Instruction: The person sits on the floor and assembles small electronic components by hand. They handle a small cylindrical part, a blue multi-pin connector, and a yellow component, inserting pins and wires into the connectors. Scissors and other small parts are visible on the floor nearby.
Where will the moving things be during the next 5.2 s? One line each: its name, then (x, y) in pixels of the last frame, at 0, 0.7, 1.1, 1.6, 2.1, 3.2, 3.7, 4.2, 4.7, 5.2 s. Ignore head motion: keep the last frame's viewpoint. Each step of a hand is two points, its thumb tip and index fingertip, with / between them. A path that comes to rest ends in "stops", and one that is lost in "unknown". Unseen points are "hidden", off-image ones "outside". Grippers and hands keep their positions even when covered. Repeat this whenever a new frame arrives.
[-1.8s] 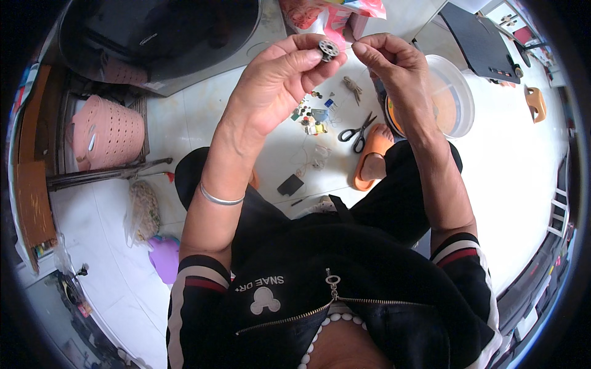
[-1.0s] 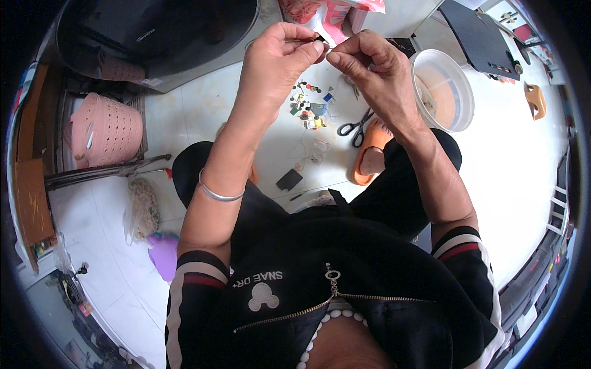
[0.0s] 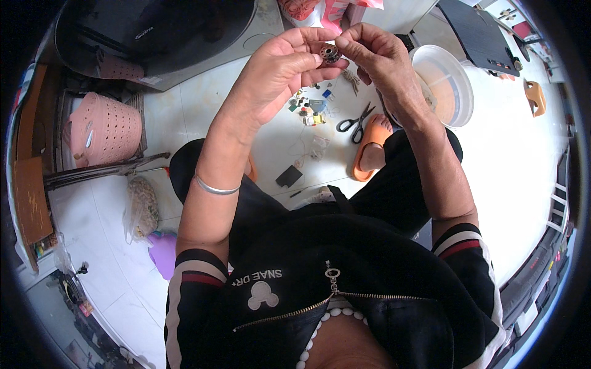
small metal thread bobbin: (330, 54) (323, 40) (331, 56) (336, 49) (316, 31) (316, 34) (323, 40) stops
left hand: (326, 53)/(336, 37) (309, 39)/(324, 36) (324, 54)/(331, 48) (334, 57)/(338, 38) (319, 36)/(313, 24) (313, 37)/(311, 26) (320, 45)/(320, 32) (324, 50)/(323, 44) (325, 49)/(322, 39) (323, 45)/(322, 35)
right hand: (339, 43)/(338, 49) (338, 48)/(337, 41) (340, 49)/(334, 54) (351, 42)/(345, 55) (330, 58)/(334, 56) (335, 59)/(331, 57) stops

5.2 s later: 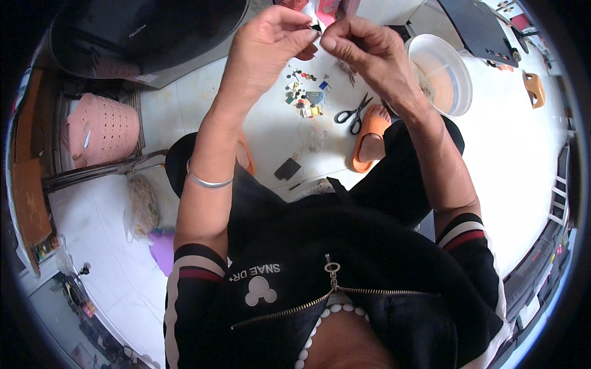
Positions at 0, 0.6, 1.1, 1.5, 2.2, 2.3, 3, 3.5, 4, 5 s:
small metal thread bobbin: (316, 29) (328, 44) (327, 44) (332, 47) (340, 53) (339, 45) hidden hidden (333, 45) (332, 34)
left hand: (314, 33)/(313, 23) (324, 46)/(324, 35) (328, 48)/(326, 38) (311, 25)/(309, 19) (337, 52)/(338, 46) (332, 42)/(332, 35) (314, 26)/(312, 19) (325, 34)/(321, 27) (329, 46)/(328, 39) (326, 44)/(329, 31)
right hand: (328, 47)/(323, 47) (337, 31)/(338, 38) (335, 39)/(331, 41) (329, 40)/(330, 47) (339, 26)/(341, 34) (342, 26)/(345, 35) (332, 37)/(331, 44) (336, 36)/(336, 42) (344, 29)/(343, 36) (340, 38)/(336, 39)

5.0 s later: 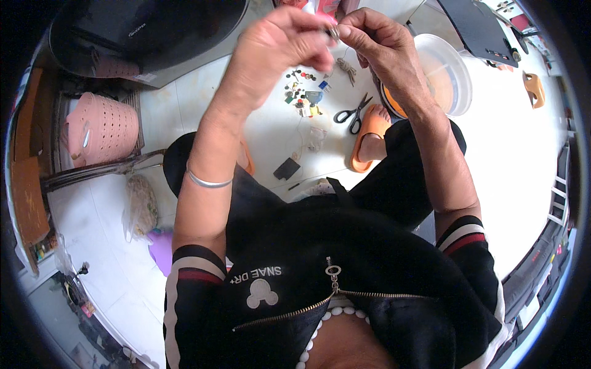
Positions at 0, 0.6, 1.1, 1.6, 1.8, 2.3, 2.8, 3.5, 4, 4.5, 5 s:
left hand: (326, 42)/(328, 29) (319, 24)/(316, 18) (326, 38)/(324, 29) (336, 45)/(336, 36) (315, 21)/(315, 14) (319, 26)/(317, 19) (328, 38)/(327, 30) (317, 21)/(316, 12) (326, 34)/(323, 26) (330, 41)/(330, 32) (332, 34)/(332, 26)
right hand: (339, 37)/(336, 38) (333, 37)/(332, 44) (338, 31)/(340, 39) (342, 25)/(339, 32) (330, 39)/(331, 47) (333, 38)/(334, 45) (339, 35)/(340, 41) (331, 42)/(333, 47) (333, 39)/(334, 44) (340, 29)/(340, 35) (344, 28)/(344, 34)

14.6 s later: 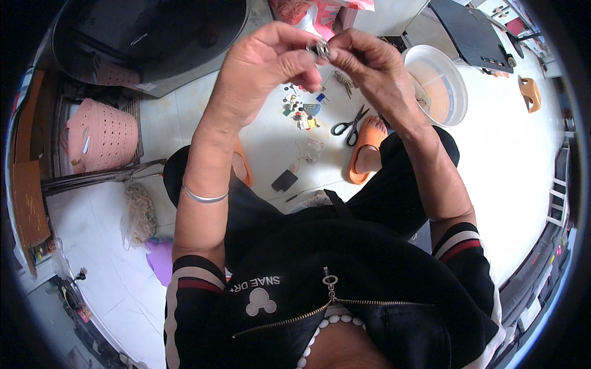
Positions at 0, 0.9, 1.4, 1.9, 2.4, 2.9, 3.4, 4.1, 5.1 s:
small metal thread bobbin: (319, 51) (324, 54) (313, 42) (307, 40) (320, 50) (316, 43) (287, 29) hidden hidden
left hand: (314, 57)/(317, 44) (319, 64)/(321, 47) (310, 54)/(313, 41) (307, 50)/(309, 38) (317, 58)/(318, 45) (311, 49)/(313, 37) (275, 36)/(288, 19) (200, 61)/(216, 43) (33, 217)/(32, 217)
right hand: (327, 60)/(325, 58) (333, 58)/(331, 57) (327, 65)/(324, 64) (324, 70)/(322, 65) (327, 65)/(324, 61) (329, 65)/(324, 60) (328, 49)/(335, 60) (304, 77)/(292, 41) (283, 89)/(276, 86)

